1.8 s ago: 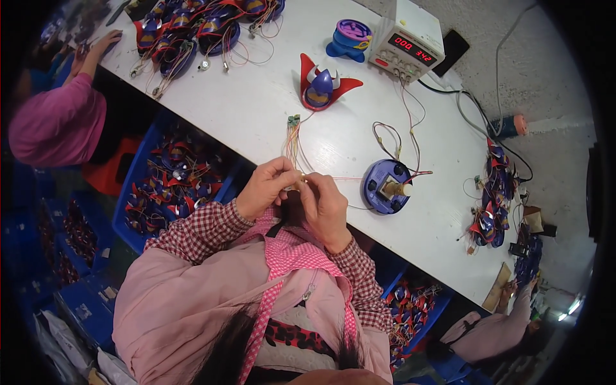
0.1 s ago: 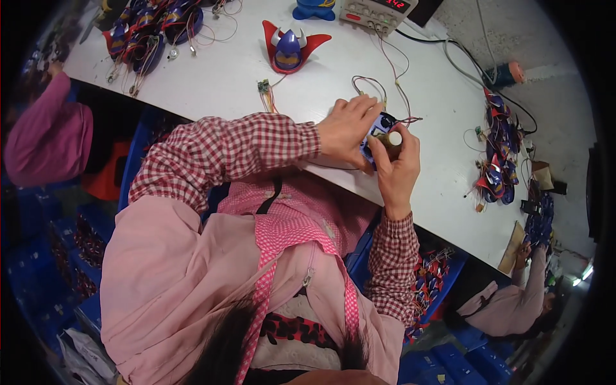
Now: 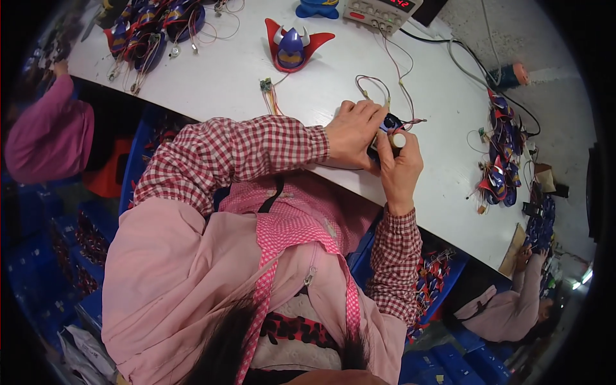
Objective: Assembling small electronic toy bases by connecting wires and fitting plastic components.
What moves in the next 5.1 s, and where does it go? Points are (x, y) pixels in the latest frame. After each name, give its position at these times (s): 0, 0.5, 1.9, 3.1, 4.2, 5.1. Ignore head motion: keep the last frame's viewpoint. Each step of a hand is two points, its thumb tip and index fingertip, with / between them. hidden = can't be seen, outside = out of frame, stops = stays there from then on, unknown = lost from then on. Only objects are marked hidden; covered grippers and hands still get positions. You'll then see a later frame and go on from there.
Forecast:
wired battery test plug: (393, 141) (436, 152) (431, 155) stops
horned purple toy head with red collar: (291, 48) (291, 48) (366, 105) (336, 68) hidden hidden
round purple toy base: (385, 133) (384, 140) (384, 153) (354, 96) hidden hidden
wire harness with circuit board: (270, 95) (270, 95) (353, 150) (326, 122) hidden hidden
left hand: (375, 164)/(386, 109) (375, 165)/(383, 110) (367, 126)/(367, 97) (354, 77)/(345, 64) (105, 52)/(103, 51) outside
right hand: (379, 137)/(392, 130) (439, 147)/(442, 150) (403, 134)/(405, 134) (343, 143)/(362, 123) (311, 149)/(320, 140) (496, 192)/(493, 193)

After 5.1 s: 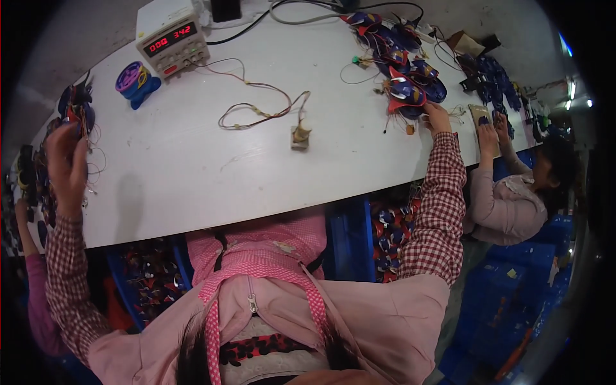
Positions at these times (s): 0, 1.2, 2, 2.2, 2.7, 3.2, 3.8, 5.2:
wired battery test plug: (300, 137) (300, 137) (300, 137) (300, 137) (300, 137) (295, 122) (241, 155) (224, 162)
horned purple toy head with red collar: (404, 92) (467, 107) (139, 183) (138, 159) (153, 132) (135, 147) stops
round purple toy base: (414, 108) (456, 160) (340, 190) (274, 161) (252, 147) (252, 147) (248, 155) (231, 161)
wire harness with circuit board: hidden (435, 147) (200, 216) (176, 207) (162, 188) (162, 188) hidden (167, 200)
left hand: (80, 143)/(74, 126) (459, 137)/(458, 96) (129, 194)/(137, 170) (130, 167)/(139, 146) (142, 141)/(159, 120) (207, 147)/(199, 125) (227, 142)/(224, 133) (118, 231)/(111, 222)
right hand: (425, 103)/(425, 105) (458, 176)/(453, 177) (367, 188)/(356, 184) (298, 161)/(294, 165) (285, 147)/(290, 151) (297, 114)/(302, 108) (242, 160)/(243, 146) (165, 199)/(158, 188)

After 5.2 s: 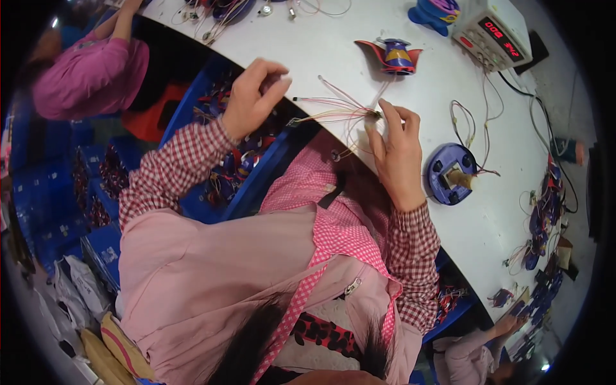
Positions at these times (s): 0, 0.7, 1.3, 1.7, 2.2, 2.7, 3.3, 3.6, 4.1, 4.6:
wire harness with circuit board: (354, 115) (328, 98) (340, 103) (365, 114) (367, 122) (357, 121) (355, 120) stops
left hand: (289, 87)/(290, 72) (286, 113)/(288, 109) (273, 110)/(281, 104) (301, 141)/(309, 129) (339, 154)/(336, 150) (335, 160)/(331, 159) (335, 157)/(331, 156) (336, 159)/(331, 159) (338, 160)/(333, 159) (341, 163)/(336, 164)
right hand: (380, 126)/(386, 112) (362, 108)/(366, 106) (374, 128)/(392, 116) (336, 165)/(351, 153) (376, 177)/(389, 163) (338, 175)/(342, 163) (339, 174)/(341, 165) (339, 176)/(341, 167) (343, 176)/(344, 169) (343, 182)/(345, 175)

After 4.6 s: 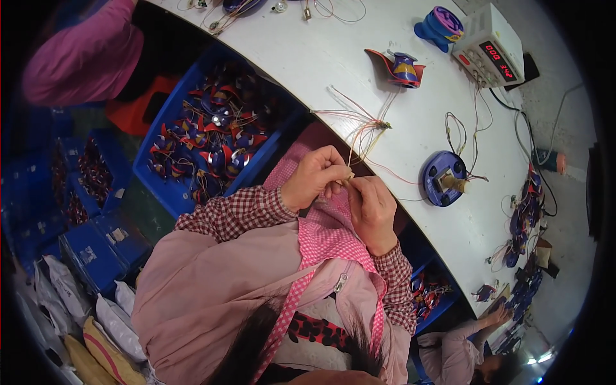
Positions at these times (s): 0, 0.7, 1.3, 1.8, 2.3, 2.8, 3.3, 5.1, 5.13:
wired battery test plug: (451, 182) (451, 182) (452, 177) (449, 193) (468, 211) stops
horned purple toy head with red collar: (402, 70) (402, 70) (402, 70) (402, 70) (405, 72) (410, 72) (414, 77) (456, 171) (457, 170)
round purple toy base: (444, 178) (444, 178) (445, 178) (450, 179) (453, 190) (453, 190) (453, 190) (449, 197) (450, 198)
wire harness with circuit board: (366, 133) (366, 133) (380, 141) (380, 141) (380, 141) (380, 141) (395, 143) (406, 200) (404, 198)
left hand: (348, 170)/(342, 170) (320, 144)/(320, 141) (429, 193)/(448, 142) (431, 199)/(451, 150) (411, 93)/(384, 61) (424, 85)/(388, 49) (418, 95)/(401, 82) (432, 191)/(447, 167) (434, 189)/(449, 163)
right hand: (350, 188)/(354, 182) (444, 201)/(464, 199) (449, 172)/(457, 170) (453, 189)/(459, 188) (472, 206)/(474, 206) (392, 132)/(402, 115) (409, 128)/(404, 129) (469, 177)/(477, 174) (473, 175)/(481, 172)

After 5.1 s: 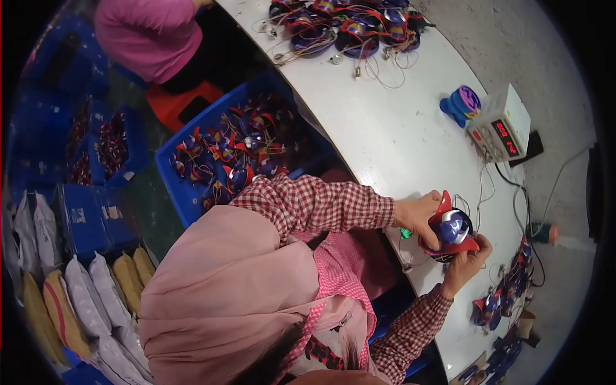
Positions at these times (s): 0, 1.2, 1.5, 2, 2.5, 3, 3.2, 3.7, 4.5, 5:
horned purple toy head with red collar: (487, 309) (487, 309) (487, 309) (487, 309) (482, 311) (449, 329) (435, 329) (405, 326) (394, 135) (412, 128)
round purple toy base: hidden hidden (482, 320) (482, 320) (482, 320) (481, 308) (480, 306) (472, 304) (427, 280) (440, 240)
wire harness with circuit board: hidden hidden hidden (495, 311) (472, 324) (471, 340) (460, 344) (437, 347) (367, 210) (400, 177)
left hand: (430, 242)/(447, 221) (221, 125)/(215, 121) (240, 119)/(231, 112) (483, 309)/(506, 310) (473, 302)/(491, 303) (439, 319)/(460, 319) (422, 322)/(446, 318) (386, 322)/(418, 315) (371, 123)/(411, 129) (401, 127)/(425, 133)
right hand: (467, 235)/(475, 233) (350, 232)/(362, 220) (472, 322)/(473, 318) (496, 311)/(497, 312) (479, 311)/(482, 309) (481, 312)/(493, 320) (475, 310)/(478, 317) (475, 306)/(472, 308) (445, 272)/(445, 260) (445, 222)/(437, 208)

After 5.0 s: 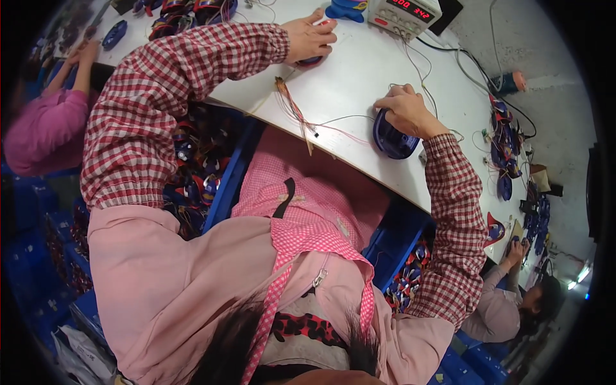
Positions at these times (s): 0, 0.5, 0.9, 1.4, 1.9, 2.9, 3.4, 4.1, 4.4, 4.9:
wired battery test plug: hidden (437, 155) (418, 137) (401, 144) stops
wire harness with circuit board: (291, 101) (291, 101) (291, 101) (291, 101) (291, 101) (297, 108) (321, 102) (298, 97) (287, 96) (287, 96)
left hand: (301, 56)/(325, 47) (391, 114)/(380, 102) (384, 115)/(383, 107) (383, 118)/(382, 111) (380, 105)/(377, 97) (268, 103)/(277, 79) (270, 85)/(273, 78) (257, 149)/(237, 128) (271, 147)/(261, 132) (271, 149)/(269, 139)
right hand: (393, 114)/(379, 106) (439, 153)/(444, 149) (420, 141)/(427, 136) (397, 145)/(405, 140) (404, 136)/(416, 131) (328, 144)/(334, 146) (321, 129)/(330, 130) (332, 133)/(336, 124) (330, 132)/(335, 124) (331, 135)/(336, 130)

